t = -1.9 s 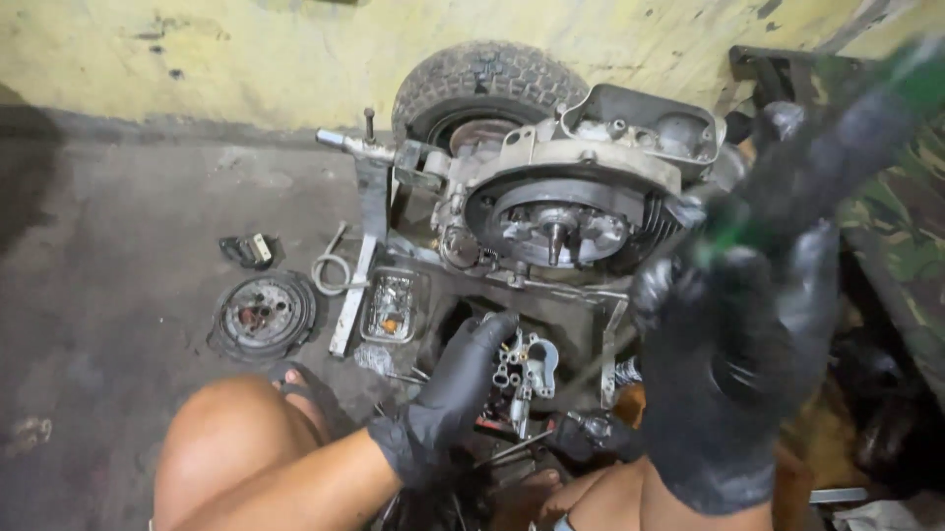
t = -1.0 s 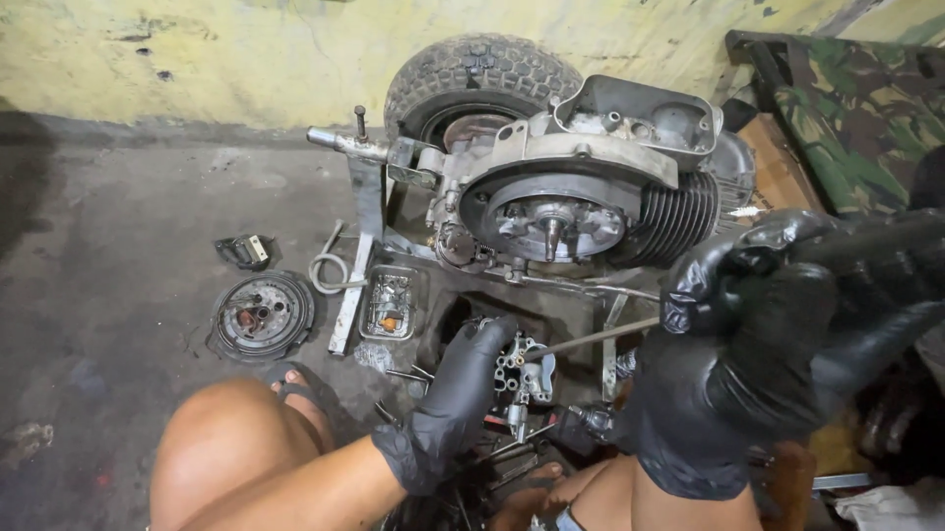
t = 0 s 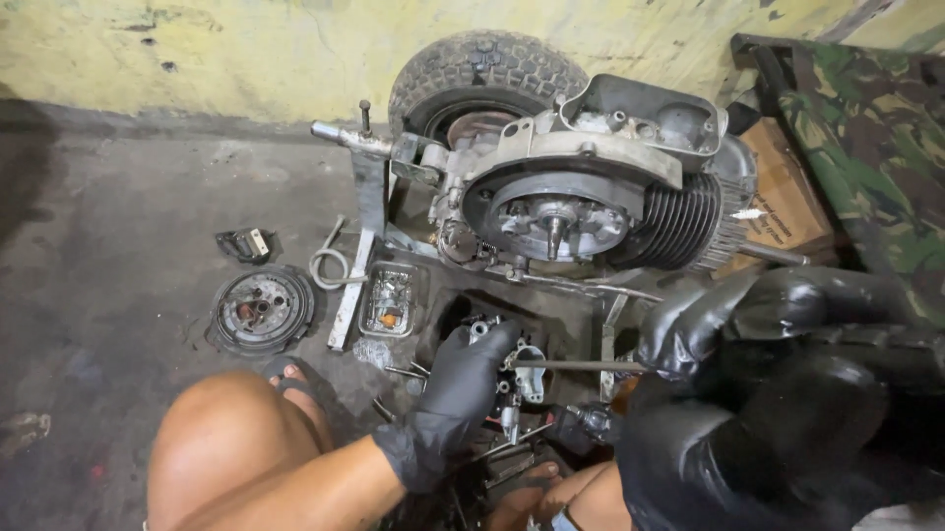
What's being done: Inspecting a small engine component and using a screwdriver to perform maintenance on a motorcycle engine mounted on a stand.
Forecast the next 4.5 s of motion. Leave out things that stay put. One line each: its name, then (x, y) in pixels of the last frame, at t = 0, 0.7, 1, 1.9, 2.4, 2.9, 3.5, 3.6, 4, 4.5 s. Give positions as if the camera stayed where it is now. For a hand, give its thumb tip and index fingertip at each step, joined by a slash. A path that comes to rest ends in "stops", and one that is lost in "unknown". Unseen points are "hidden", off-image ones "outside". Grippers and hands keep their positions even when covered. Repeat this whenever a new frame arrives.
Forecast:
screwdriver with green and black handle: (709, 367) (710, 338) (711, 304) (682, 251) (677, 265) (693, 270) (679, 273) (678, 270) (727, 347) (709, 311)
left hand: (513, 327)/(506, 320) (518, 321)/(535, 331) (508, 308)/(470, 316) (494, 313)/(466, 311) (500, 318)/(458, 320) (509, 325)/(473, 319) (506, 328)/(515, 322) (505, 328)/(511, 321) (507, 327)/(488, 324) (511, 332)/(477, 333)

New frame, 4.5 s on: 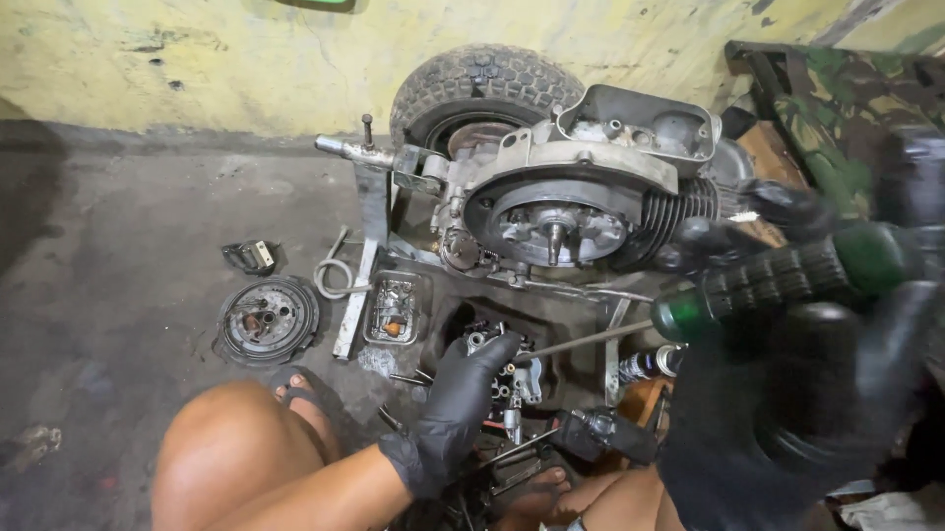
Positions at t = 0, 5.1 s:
screwdriver with green and black handle: (706, 307) (729, 356)
small silver carburetor: (506, 379) (538, 400)
left hand: (515, 334)/(481, 336) (546, 346)/(542, 351)
right hand: outside/(609, 405) (668, 484)/(691, 472)

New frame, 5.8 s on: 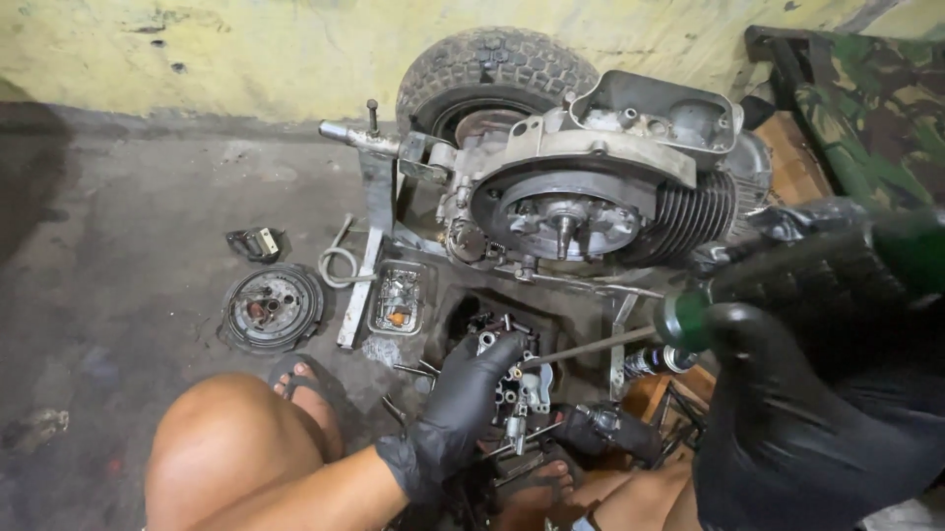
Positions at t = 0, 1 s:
screwdriver with green and black handle: (716, 313) (663, 269)
small silver carburetor: (515, 386) (488, 365)
left hand: (518, 332)/(484, 331) (481, 309)/(457, 288)
right hand: (597, 480)/(600, 452) (552, 324)/(550, 300)

